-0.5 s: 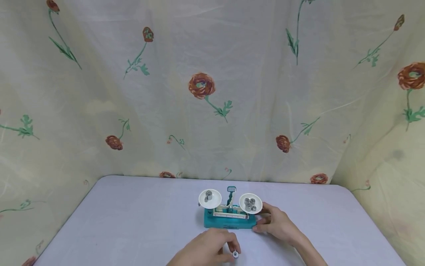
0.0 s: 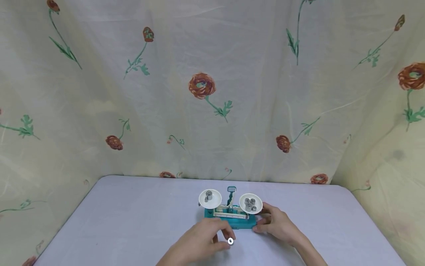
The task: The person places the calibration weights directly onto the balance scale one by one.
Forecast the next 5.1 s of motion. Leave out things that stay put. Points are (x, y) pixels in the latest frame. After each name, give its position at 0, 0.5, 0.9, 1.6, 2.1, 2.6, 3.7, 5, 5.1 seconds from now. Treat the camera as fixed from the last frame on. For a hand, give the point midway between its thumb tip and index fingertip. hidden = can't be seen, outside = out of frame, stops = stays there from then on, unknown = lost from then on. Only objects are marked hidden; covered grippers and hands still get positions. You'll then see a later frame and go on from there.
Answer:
small silver calibration weight: (230, 241) (227, 230) (224, 215) (217, 203) (212, 199) stops
left hand: (236, 236) (234, 224) (229, 211) (223, 199) (220, 195) (219, 193) (220, 191) (220, 195) (221, 196)

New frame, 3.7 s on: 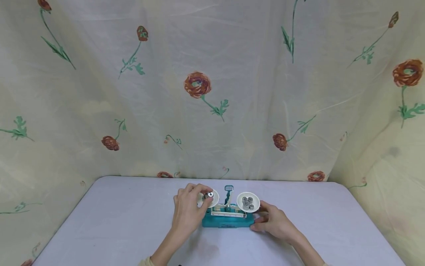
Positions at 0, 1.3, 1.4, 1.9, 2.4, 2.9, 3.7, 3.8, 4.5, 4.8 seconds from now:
left hand: (217, 191) (218, 194) (219, 195) (224, 199) (233, 205) (242, 219) (248, 242) (248, 246) (250, 262) outside

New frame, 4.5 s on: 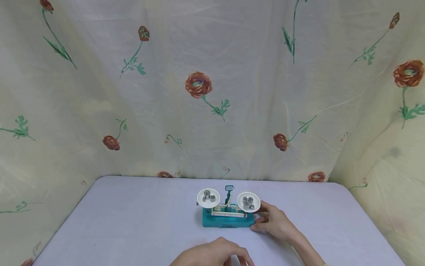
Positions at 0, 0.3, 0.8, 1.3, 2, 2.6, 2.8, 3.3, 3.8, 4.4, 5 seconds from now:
left hand: (251, 262) outside outside outside outside outside outside outside outside outside (239, 250)

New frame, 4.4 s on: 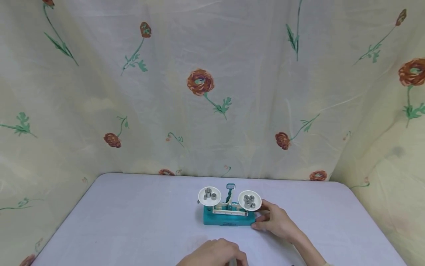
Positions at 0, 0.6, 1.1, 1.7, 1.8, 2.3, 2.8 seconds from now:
large silver calibration weight: hidden (234, 254) (228, 230) (215, 201) (212, 199) (210, 197) (208, 197)
left hand: (246, 264) (240, 248) (235, 226) (222, 198) (219, 196) (217, 192) (216, 193)

